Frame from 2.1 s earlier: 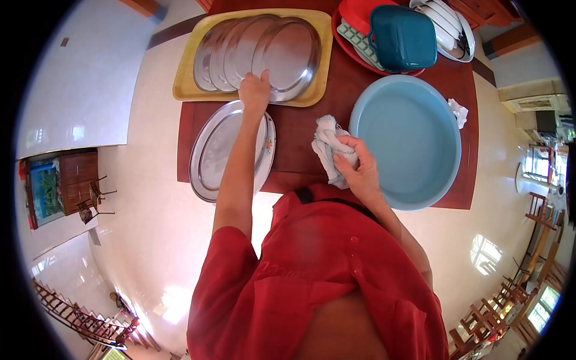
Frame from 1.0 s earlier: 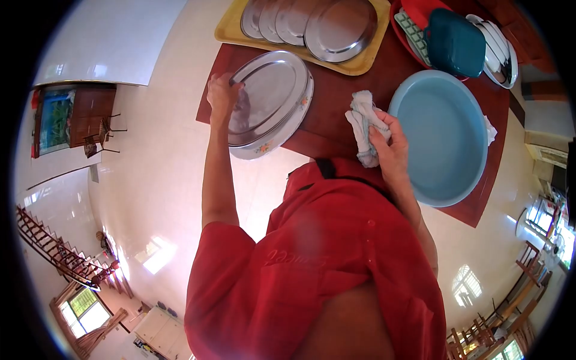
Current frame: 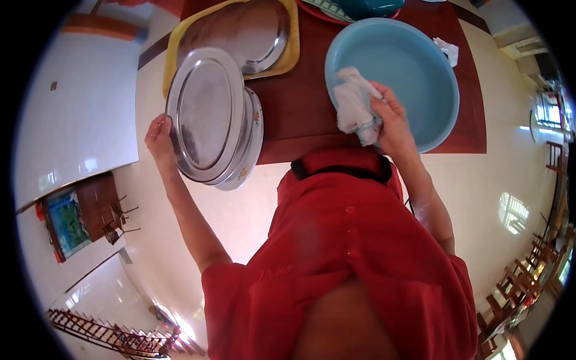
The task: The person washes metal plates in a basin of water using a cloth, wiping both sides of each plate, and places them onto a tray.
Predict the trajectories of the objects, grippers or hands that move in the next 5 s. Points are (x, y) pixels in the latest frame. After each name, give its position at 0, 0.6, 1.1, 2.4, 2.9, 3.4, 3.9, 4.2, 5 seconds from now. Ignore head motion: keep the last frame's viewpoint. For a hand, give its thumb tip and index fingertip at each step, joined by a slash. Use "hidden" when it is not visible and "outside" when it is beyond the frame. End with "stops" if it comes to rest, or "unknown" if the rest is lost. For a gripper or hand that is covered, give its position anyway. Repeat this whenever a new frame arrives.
oval metal plate: (205, 114) (400, 103) (400, 101) (407, 88) (410, 88) (405, 96) (403, 100) (408, 101) (402, 97)
white dishcloth: (356, 104) (442, 98) (419, 78) (402, 72) (365, 60) (387, 68) (410, 84) (387, 99) (410, 72)
left hand: (167, 119)/(166, 114) (367, 63)/(364, 61) (368, 69)/(368, 69) (341, 59)/(355, 60) (337, 57)/(353, 62) (351, 68)/(359, 67) (355, 69)/(360, 67) stops
right hand: (369, 97)/(362, 85) (453, 93)/(453, 84) (416, 83)/(420, 66) (403, 67)/(402, 62) (360, 68)/(364, 60) (388, 67)/(387, 58) (413, 100)/(414, 86) (382, 120)/(384, 99) (420, 83)/(412, 63)

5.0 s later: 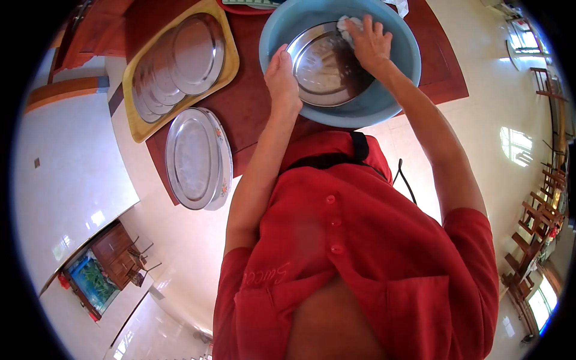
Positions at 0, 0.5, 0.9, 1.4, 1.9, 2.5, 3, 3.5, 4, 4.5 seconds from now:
oval metal plate: (328, 64) (334, 63) (334, 60) (329, 65) (327, 67) (328, 70) (325, 64) (316, 54) (305, 57) (321, 47)
white dishcloth: (348, 30) (311, 39) (321, 75) (358, 48) (367, 54) (372, 59) (377, 41) (368, 47) (355, 40) (307, 59)
left hand: (285, 51)/(289, 46) (278, 49)/(289, 44) (284, 51)/(289, 47) (302, 64)/(293, 51) (309, 109)/(311, 84) (307, 104)/(319, 98) (307, 96)/(313, 82) (286, 66)/(291, 61) (267, 54)/(272, 48) (263, 51)/(290, 39)
right hand: (363, 37)/(348, 20) (311, 51)/(308, 36) (336, 89)/(320, 77) (363, 54)/(354, 38) (361, 47)/(362, 29) (369, 45)/(368, 33) (378, 27)/(371, 27) (372, 36)/(371, 31) (361, 58)/(362, 43) (312, 82)/(310, 63)

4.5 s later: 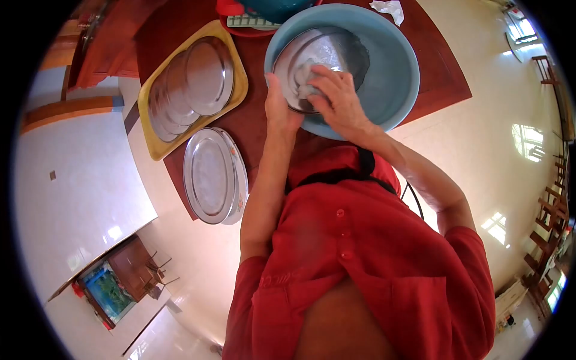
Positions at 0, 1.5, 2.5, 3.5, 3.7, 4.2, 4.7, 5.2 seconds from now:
oval metal plate: (321, 65) (323, 73) (326, 71) (332, 72) stops
white dishcloth: (308, 78) (348, 46) (348, 51) (368, 51) stops
left hand: (268, 73)/(292, 60) (309, 82)/(300, 67) (317, 89)/(311, 72) (320, 91)/(316, 76) stops
right hand: (315, 99)/(311, 82) (343, 38)/(345, 33) (342, 49)/(341, 37) (354, 41)/(353, 26) (357, 38)/(355, 24) (359, 42)/(353, 27) (355, 43)/(351, 28) (352, 45)/(346, 28)

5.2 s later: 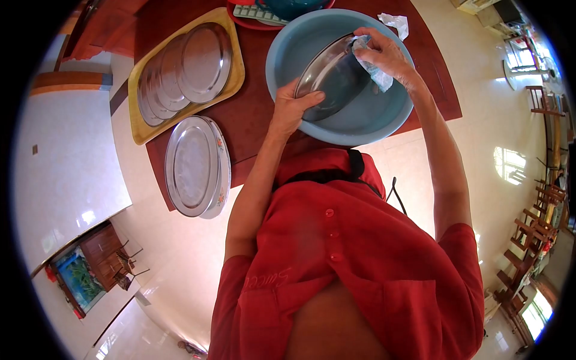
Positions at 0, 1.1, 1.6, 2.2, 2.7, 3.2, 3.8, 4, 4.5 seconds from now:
oval metal plate: (335, 77) (327, 82) (325, 83) (325, 79) (325, 76) (332, 74) (344, 63) (337, 73) (337, 73)
white dishcloth: (373, 64) (363, 71) (356, 75) (333, 79) (351, 86) (377, 95) stops
white paper tissue: (394, 24) (394, 24) (394, 24) (394, 24) (394, 24) (394, 24) (394, 22) (393, 23) (349, 48)
left hand: (323, 94)/(320, 75) (324, 96)/(321, 77) (322, 98)/(321, 76) (322, 94)/(321, 77) (320, 88)/(303, 65) (313, 91)/(288, 67) (302, 79)/(283, 63) (289, 75)/(272, 63) (334, 45)/(324, 23)
right hand: (359, 53)/(356, 35) (350, 59)/(347, 39) (343, 63)/(339, 41) (325, 77)/(321, 53) (353, 73)/(347, 57) (374, 51)/(365, 47) (400, 27)/(403, 14) (397, 32)/(401, 22) (365, 60)/(353, 21)

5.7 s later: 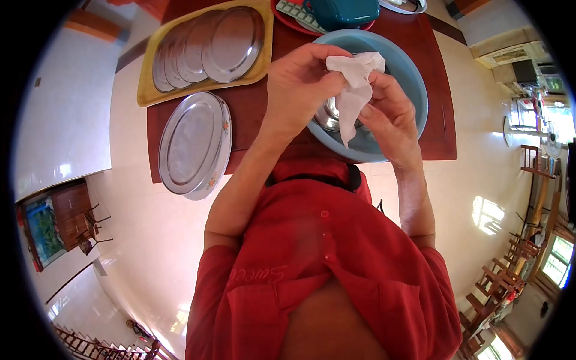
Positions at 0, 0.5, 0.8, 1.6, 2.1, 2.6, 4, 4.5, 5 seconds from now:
white paper tissue: (353, 88) (353, 88) (347, 84) (347, 99) (344, 104) (335, 92) (354, 94) (353, 99) (348, 102)
left hand: (341, 75)/(347, 57) (341, 77)/(342, 62) (337, 70)/(337, 51) (340, 83)/(352, 69) (337, 88)/(351, 77) (328, 81)/(338, 71) (349, 84)/(354, 68) (344, 89)/(353, 81) (352, 89)/(353, 82)
right hand: (361, 110)/(357, 74) (369, 97)/(364, 72) (395, 92)/(381, 82) (374, 92)/(353, 72) (367, 96)/(347, 77) (349, 107)/(347, 90) (382, 91)/(369, 89) (365, 94)/(359, 92) (361, 91)/(358, 89)

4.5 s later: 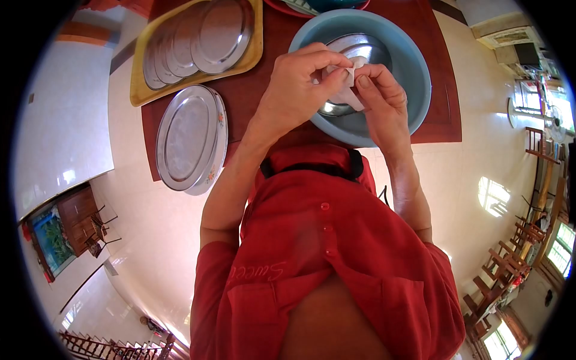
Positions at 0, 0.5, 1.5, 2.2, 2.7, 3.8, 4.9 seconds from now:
white paper tissue: (348, 83) (344, 86) (339, 86) (340, 71) (339, 68) (330, 74) (334, 81)
left hand: (338, 73)/(347, 63) (347, 72)/(347, 65) (337, 62)/(340, 58) (343, 70)/(344, 60) (335, 64)/(340, 58) (330, 64)/(332, 56) (336, 62)/(337, 56)
right hand: (362, 77)/(355, 75) (357, 74)/(354, 72) (364, 64)/(351, 58) (355, 71)/(350, 68) (360, 73)/(350, 71) (366, 70)/(360, 63) (363, 67)/(348, 58)

